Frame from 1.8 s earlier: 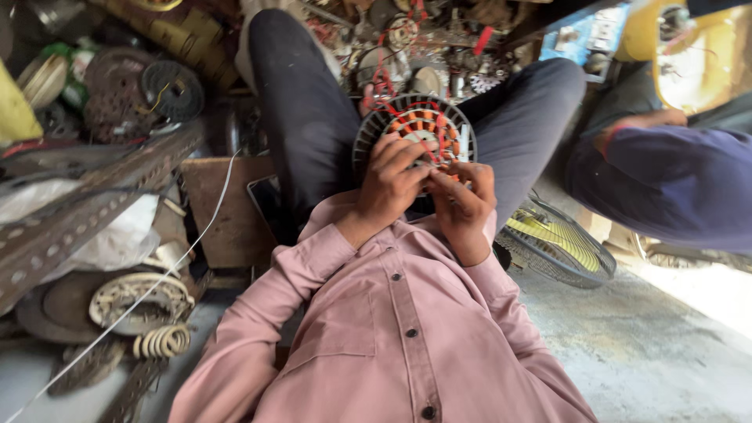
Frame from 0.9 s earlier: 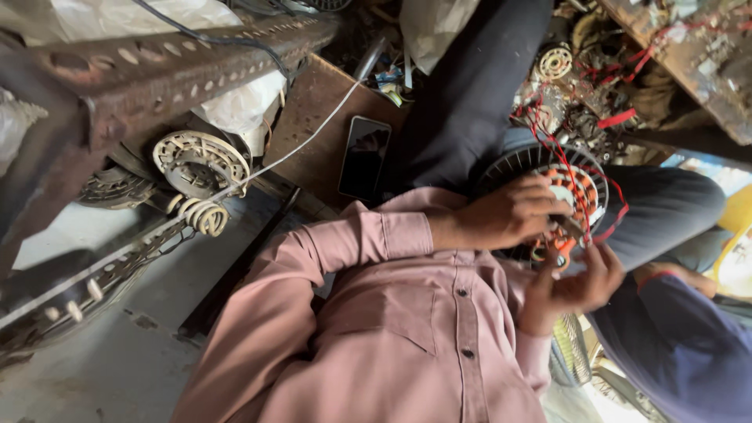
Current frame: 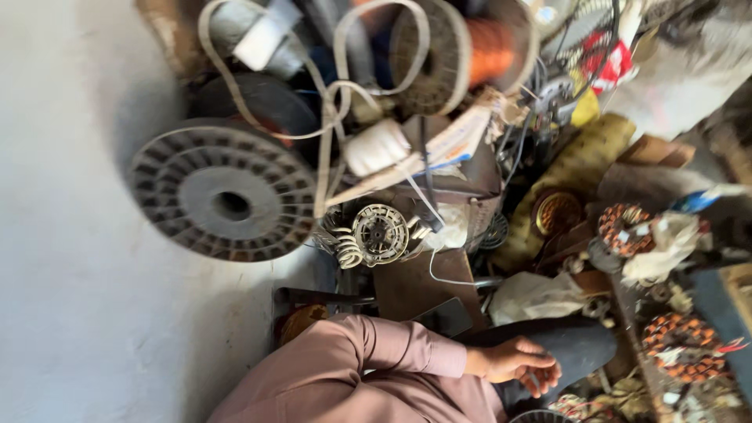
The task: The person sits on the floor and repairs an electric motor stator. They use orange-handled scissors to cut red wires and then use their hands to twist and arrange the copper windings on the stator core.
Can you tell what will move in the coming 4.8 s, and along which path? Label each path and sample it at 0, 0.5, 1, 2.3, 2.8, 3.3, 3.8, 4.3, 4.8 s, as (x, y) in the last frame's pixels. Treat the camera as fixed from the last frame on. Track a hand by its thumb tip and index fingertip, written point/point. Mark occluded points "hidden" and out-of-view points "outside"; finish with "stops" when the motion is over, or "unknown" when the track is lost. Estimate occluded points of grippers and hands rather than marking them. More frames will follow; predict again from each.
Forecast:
copper-wound motor stator with red leads: outside (551, 375) (531, 338) stops
left hand: (552, 360)/(554, 379) (520, 403)/(516, 421) (491, 350)/(498, 366) (526, 257)/(531, 268) (538, 251)/(543, 258) (548, 259)/(559, 265) outside outside (723, 411)/(725, 402)
right hand: (581, 340)/(581, 346) (570, 335)/(574, 338) (709, 336)/(727, 338) unknown

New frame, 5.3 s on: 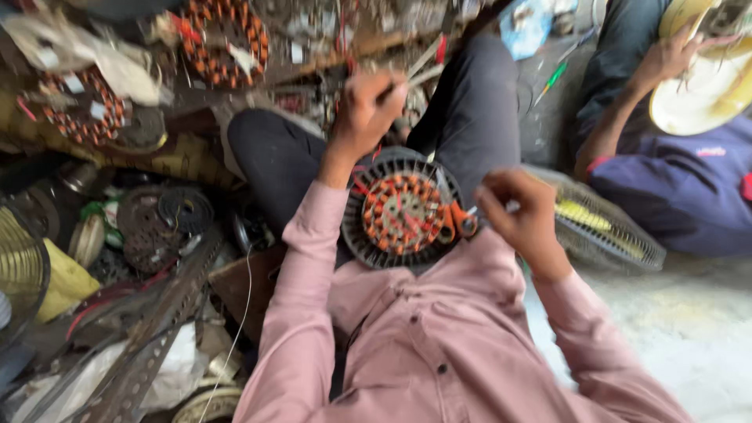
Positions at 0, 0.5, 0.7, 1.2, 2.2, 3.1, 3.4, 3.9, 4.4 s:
orange-handled scissors: (457, 215) (448, 207) (458, 203) (433, 136) (403, 114) (415, 107) (424, 101) (414, 118) (414, 118)
long white insulating sleeve: (421, 61) (400, 38) (399, 46) (411, 76) (422, 67) (437, 61) (437, 57) (425, 50) (420, 57)
left hand: (401, 88)/(402, 86) (377, 83)/(378, 81) (372, 82)/(371, 83) (377, 90)/(385, 94) (375, 77)/(376, 91) (383, 72)/(385, 86) (378, 54)/(384, 67) (380, 44)/(384, 41) (389, 67)/(385, 72)
right hand: (478, 188)/(486, 180) (439, 235)/(451, 189) (456, 227)/(461, 195) (427, 164)/(422, 137) (412, 126)/(398, 125) (432, 109)/(417, 118) (446, 97)/(423, 107) (412, 129)/(411, 110) (409, 129)/(406, 106)

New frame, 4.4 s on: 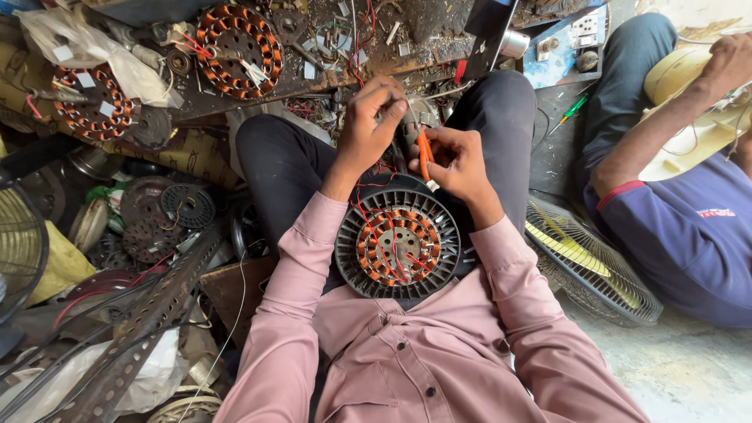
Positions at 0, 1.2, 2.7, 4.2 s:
orange-handled scissors: (422, 146) (418, 143) (441, 137) (426, 140)
long white insulating sleeve: (437, 95) (448, 98) (408, 62) (417, 76)
left hand: (405, 101)/(400, 104) (404, 107)/(414, 113) (367, 54)/(380, 62) (406, 93)/(407, 93)
right hand: (415, 161)/(416, 137) (410, 163)/(411, 147) (449, 154)/(427, 148) (416, 153)/(422, 133)

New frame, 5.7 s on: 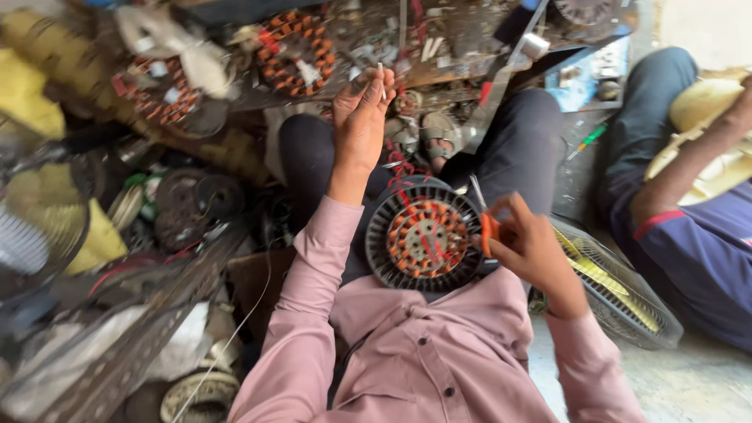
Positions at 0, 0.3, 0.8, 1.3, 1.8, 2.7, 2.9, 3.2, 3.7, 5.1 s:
copper-wound motor stator with red leads: (428, 239) (428, 239) (428, 239) (428, 239) (387, 193) (381, 191) (379, 192) (380, 192) (380, 190) (378, 200)
orange-handled scissors: (486, 226) (468, 233) (442, 207) (431, 193) stops
short white sleeve piece: (382, 85) (342, 146) (347, 244) (400, 240) (440, 226) (435, 225) (430, 227) (427, 228) (422, 223) (425, 221)
left hand: (374, 90)/(379, 86) (353, 155)/(340, 136) (360, 243)/(352, 232) (411, 248)/(400, 230) (407, 224)/(407, 215) (402, 218)/(407, 214) (402, 218)/(407, 214) (401, 218)/(408, 212) (400, 214)/(397, 212) (390, 203)/(385, 190)
right hand: (483, 243)/(495, 221) (465, 247)/(477, 248) (442, 233)/(450, 225) (421, 251)/(421, 237) (438, 226)/(439, 224) (424, 224)/(427, 222) (418, 226)/(420, 226) (415, 227)/(417, 226) (412, 224)/(411, 220) (414, 220)/(417, 219)

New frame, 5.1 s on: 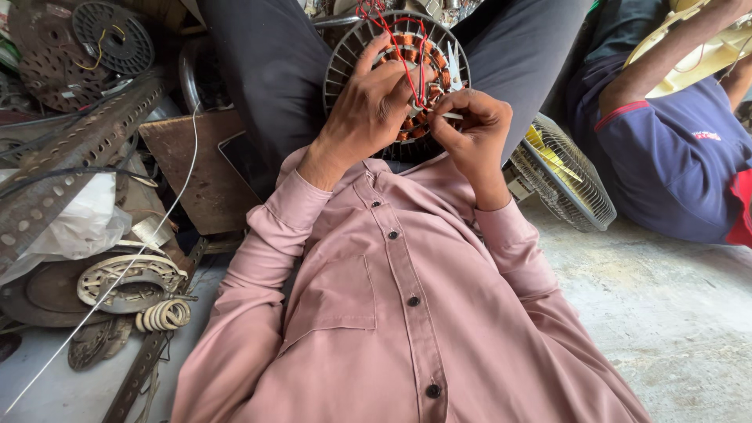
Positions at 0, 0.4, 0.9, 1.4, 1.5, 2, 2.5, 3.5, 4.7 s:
left hand: (410, 89)/(424, 61) (418, 89)/(433, 64) (417, 94)/(417, 76) (417, 93)/(431, 69) (419, 92)/(432, 67) (436, 128)/(446, 113) (432, 119)/(442, 109) (420, 129)/(407, 121) (417, 126)/(418, 115)
right hand: (436, 114)/(441, 113) (423, 112)/(437, 102) (441, 107)/(444, 105) (435, 111)/(446, 100) (446, 112)/(453, 106) (444, 126)/(462, 124) (447, 124)/(451, 121) (426, 125)/(439, 110) (444, 130)/(449, 128)

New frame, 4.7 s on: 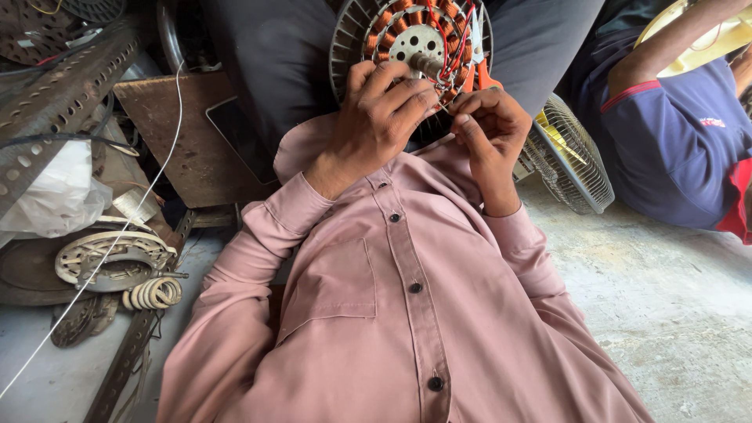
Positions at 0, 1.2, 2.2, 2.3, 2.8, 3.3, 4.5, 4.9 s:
copper-wound motor stator with red leads: (418, 49) (416, 46) (403, 49) (403, 45) (415, 48) stops
right hand: (459, 113)/(465, 112) (461, 103)/(463, 97) (441, 120)/(441, 118) (435, 127)/(436, 126) (459, 93)/(466, 89) (450, 118)/(452, 106) (450, 118)/(446, 113) (442, 111)/(442, 114)

